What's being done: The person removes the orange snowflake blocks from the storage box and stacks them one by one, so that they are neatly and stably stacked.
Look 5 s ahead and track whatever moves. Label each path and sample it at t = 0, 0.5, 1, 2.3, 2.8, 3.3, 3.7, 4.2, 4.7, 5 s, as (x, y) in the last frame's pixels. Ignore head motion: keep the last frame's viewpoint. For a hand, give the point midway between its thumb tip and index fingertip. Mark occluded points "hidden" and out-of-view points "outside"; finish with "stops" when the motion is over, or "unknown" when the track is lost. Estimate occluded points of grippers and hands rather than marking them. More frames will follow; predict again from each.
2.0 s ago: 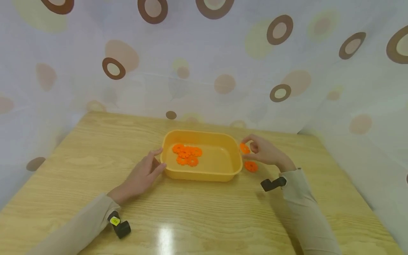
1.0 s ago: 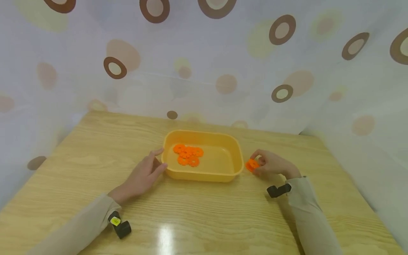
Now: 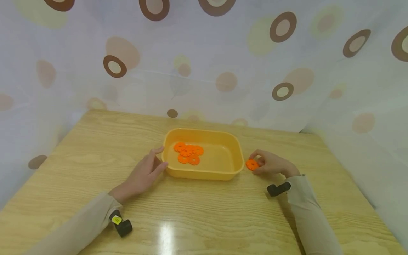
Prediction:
right hand: (254, 165) (255, 164) (256, 155) (232, 136) (221, 136) (212, 138) (208, 138) (205, 142) (204, 146) (204, 147)

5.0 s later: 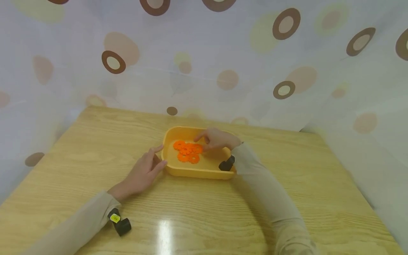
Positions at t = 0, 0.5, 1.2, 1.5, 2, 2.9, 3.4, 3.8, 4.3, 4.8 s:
right hand: (204, 146) (204, 147) (205, 147) (206, 148) (206, 149) (207, 148) (205, 145) (207, 143) (209, 143) (209, 140)

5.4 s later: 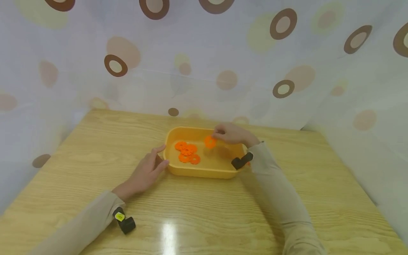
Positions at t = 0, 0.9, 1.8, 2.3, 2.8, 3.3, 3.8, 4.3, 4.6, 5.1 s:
orange snowflake block: (210, 142) (221, 142) (226, 139) (235, 139) (245, 142) (253, 147) (255, 157) stops
right hand: (218, 138) (229, 140) (235, 138) (244, 138) (253, 140) (261, 146) (261, 153) (259, 153) stops

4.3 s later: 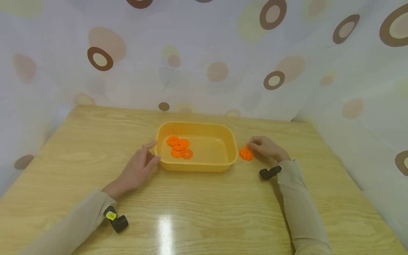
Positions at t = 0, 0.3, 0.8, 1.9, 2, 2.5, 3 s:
right hand: (251, 146) (248, 147) (249, 147) (249, 146) (249, 145) (248, 139) (241, 132)

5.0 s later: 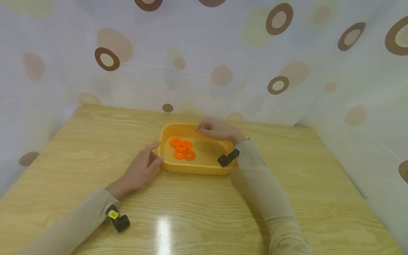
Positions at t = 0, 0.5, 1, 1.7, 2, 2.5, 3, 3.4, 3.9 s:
right hand: (202, 131) (197, 138) (191, 144) (190, 145) (190, 145) (189, 146) (189, 146) (190, 146) (194, 147)

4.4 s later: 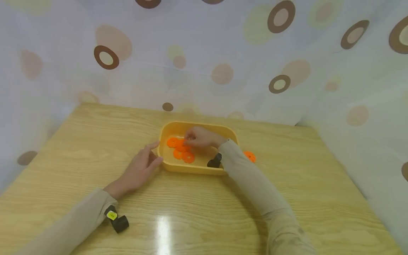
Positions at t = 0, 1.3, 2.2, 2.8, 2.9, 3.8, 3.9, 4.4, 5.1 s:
orange snowflake block: (182, 145) (192, 136) (219, 137) (231, 138) (233, 138) (248, 152) (249, 154) stops
right hand: (191, 144) (199, 134) (226, 135) (236, 135) (239, 135) (252, 148) (252, 149) (253, 151) (252, 145)

